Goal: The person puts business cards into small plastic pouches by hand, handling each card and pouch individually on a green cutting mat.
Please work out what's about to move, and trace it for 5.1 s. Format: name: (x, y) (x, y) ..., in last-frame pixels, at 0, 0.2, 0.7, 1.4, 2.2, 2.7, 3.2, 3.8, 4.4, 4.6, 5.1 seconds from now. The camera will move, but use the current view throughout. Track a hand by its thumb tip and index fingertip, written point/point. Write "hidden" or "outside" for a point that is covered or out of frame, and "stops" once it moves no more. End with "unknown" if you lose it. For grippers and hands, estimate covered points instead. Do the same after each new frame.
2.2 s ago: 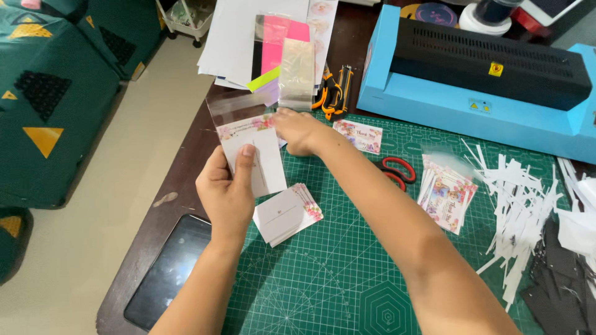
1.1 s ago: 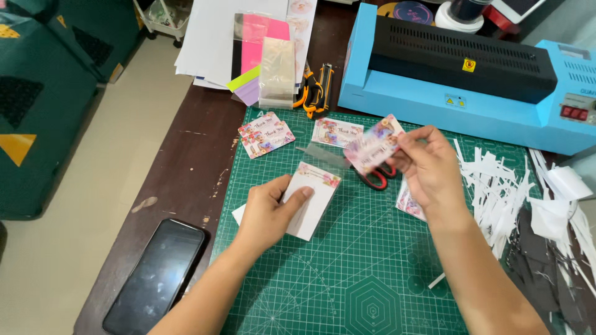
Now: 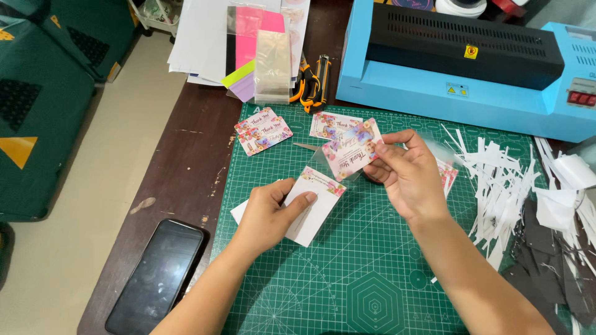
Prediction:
clear pouch with white floral card: (313, 204) (314, 204) (316, 206) (319, 208) (337, 186) (340, 187) (433, 180) (417, 185) stops
floral thank-you card: (353, 149) (346, 156) (323, 190) (322, 205) (337, 188) (339, 190) (432, 182) (416, 187) stops
left hand: (312, 195)/(301, 210) (312, 194)/(302, 208) (316, 196)/(307, 210) (321, 199)/(316, 212) (325, 210)/(325, 217) (326, 212)/(327, 217) (300, 194)/(297, 185) (275, 206)/(260, 184) (270, 192)/(266, 186) stops
right hand: (380, 146)/(386, 140) (372, 150)/(379, 143) (350, 173)/(349, 166) (355, 173)/(334, 180) (359, 177)/(353, 164) (356, 182)/(352, 169) (453, 164)/(454, 149) (302, 161)/(301, 148) (311, 120)/(303, 115) (278, 112)/(273, 91) (282, 93)/(283, 95)

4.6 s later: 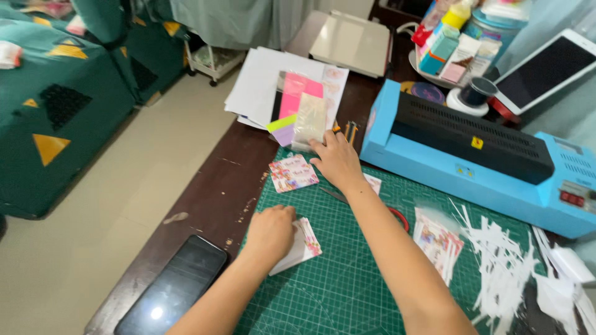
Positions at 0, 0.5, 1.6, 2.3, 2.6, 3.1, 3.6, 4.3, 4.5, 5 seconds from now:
clear plastic pouch: hidden (312, 133) (375, 277) (344, 248) (351, 262) (289, 191) (305, 211) (331, 242) (336, 250) (339, 244)
white card with floral edge: hidden hidden (291, 244) (291, 244) (291, 244) (293, 246) (302, 235) (400, 199) (387, 207) (384, 214)
clear plastic pouch: hidden hidden (387, 302) (362, 309) hidden hidden hidden hidden hidden hidden
clear plastic pouch: hidden (309, 139) (325, 187) stops
left hand: (292, 229)/(290, 223) (292, 230)/(289, 223) (363, 280)/(360, 277) (328, 252)/(330, 226) (359, 262)/(341, 240) (276, 190)/(266, 172) (293, 192)/(300, 196) (328, 231)/(326, 229) (331, 232)/(337, 229) (324, 223)/(331, 222)
right hand: (312, 162)/(311, 144) (319, 147)/(319, 149) (396, 229)/(374, 229) (372, 320)/(380, 313) (413, 321)/(403, 320) (305, 262)/(302, 221) (318, 241)/(323, 233) (434, 201)/(437, 189) (419, 206)/(420, 193) (417, 221)/(398, 214)

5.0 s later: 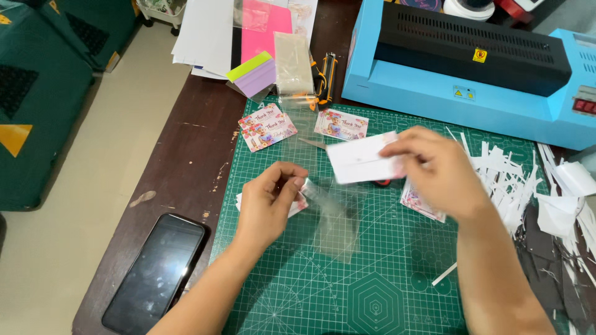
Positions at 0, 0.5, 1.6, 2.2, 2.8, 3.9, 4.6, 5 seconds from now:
clear plastic pouch: (317, 200) (320, 209) (318, 205) (311, 211) (307, 213) (315, 210) (314, 208) (306, 212)
white card with floral edge: (366, 158) (343, 187) (370, 143) (365, 174) (361, 171) (331, 185) (327, 182) (307, 207)
left hand: (297, 179)/(305, 177) (321, 201)/(325, 200) (314, 195)/(314, 196) (313, 194)/(314, 199) (310, 191)/(314, 195) (307, 182)/(303, 180) (312, 196)/(310, 186) (309, 199)/(309, 192)
right hand: (405, 160)/(383, 155) (370, 175)/(359, 179) (405, 146)/(398, 140) (396, 163)/(386, 133) (394, 156)/(388, 124) (357, 170)/(353, 146) (359, 166)/(358, 145) (328, 188)/(324, 168)

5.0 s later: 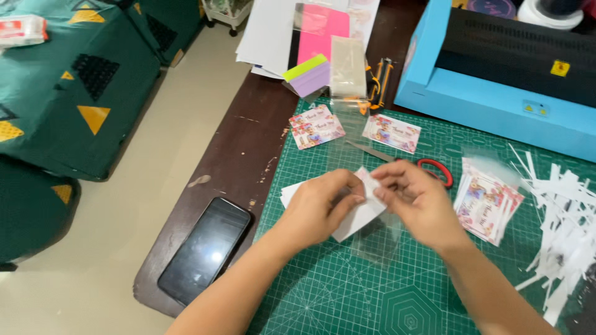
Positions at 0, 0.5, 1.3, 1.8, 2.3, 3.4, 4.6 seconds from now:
clear plastic pouch: (352, 212) (361, 227) (302, 140) (297, 134) (272, 121) (375, 215) (389, 210)
white card with floral edge: (355, 207) (360, 228) (306, 143) (301, 139) (277, 125) (369, 219) (385, 214)
floral thank-you card: (319, 130) (319, 130) hidden hidden hidden (402, 181) (390, 205)
left hand: (358, 199)/(359, 193) (356, 187)/(352, 183) (286, 137)/(290, 146) (283, 133)/(285, 143) (255, 123)/(262, 133) (370, 198)/(356, 210) (382, 224)/(376, 222)
right hand: (377, 191)/(374, 171) (365, 192)/(364, 189) (307, 106)/(298, 112) (306, 122)/(308, 118) (318, 154)/(317, 126) (435, 182)/(432, 162) (433, 194)/(410, 186)

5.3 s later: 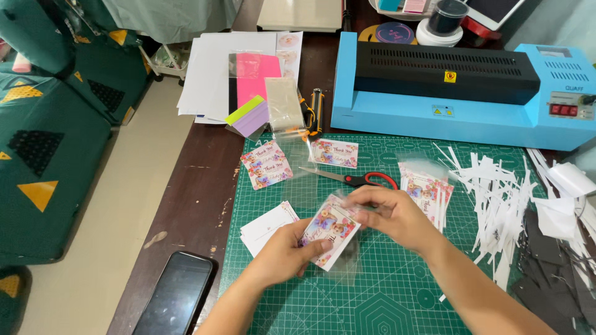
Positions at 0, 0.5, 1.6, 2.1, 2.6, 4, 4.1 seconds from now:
clear plastic pouch: (331, 231) (335, 231) (406, 188) (407, 199) stops
white card with floral edge: (330, 235) (334, 234) (404, 191) hidden hidden hidden hidden
floral thank-you card: (332, 229) (334, 232) (404, 192) (403, 204) stops
clear plastic pouch: (342, 255) (342, 255) (342, 255) (342, 255) (340, 238) (262, 183) (257, 188)
left hand: (329, 245)/(326, 243) (330, 245)/(332, 236) (318, 231)/(313, 215) (316, 244)/(311, 226) (324, 235)/(311, 218) (258, 189)/(255, 175) (251, 186)/(253, 177)
right hand: (356, 215)/(343, 207) (366, 200)/(351, 214) (437, 181)/(427, 170) (352, 234)/(361, 204) (352, 227)/(352, 225) (283, 240)/(278, 207) (284, 236)/(275, 209)

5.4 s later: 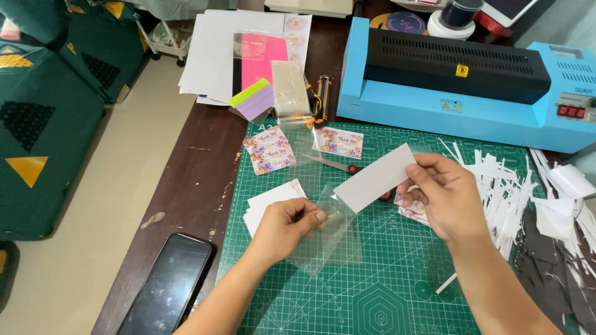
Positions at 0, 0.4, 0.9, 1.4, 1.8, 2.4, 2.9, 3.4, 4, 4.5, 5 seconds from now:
clear plastic pouch: (321, 231) (321, 231) (317, 227) (332, 231) (335, 205) (341, 223) (320, 247) (344, 229) (222, 163) (241, 169) (315, 210)
white card with floral edge: (375, 178) (368, 172) (356, 190) (354, 217) (332, 190) (341, 215) (321, 248) (343, 234) (221, 171) (237, 177) (312, 215)
floral thank-you card: (273, 157) (273, 157) (273, 157) (273, 157) (273, 157) (273, 157) (273, 157) (273, 157) (273, 157) (309, 159) (352, 161)
left hand: (322, 215)/(324, 217) (319, 213)/(322, 217) (322, 211)/(327, 212) (328, 214)/(341, 210) (313, 208)/(303, 192) (333, 222)/(332, 218) (319, 204)/(316, 206) (346, 229)/(348, 225) (228, 156)/(227, 162) (247, 165)/(245, 165) (321, 210)/(318, 206)
right hand: (412, 170)/(407, 161) (408, 173)/(411, 153) (389, 182)/(387, 166) (374, 194)/(372, 192) (353, 204)/(355, 187) (358, 203)/(350, 185) (348, 220)/(332, 215) (367, 199)/(356, 204) (272, 191)/(261, 171) (256, 166)/(257, 160) (368, 175)/(370, 151)

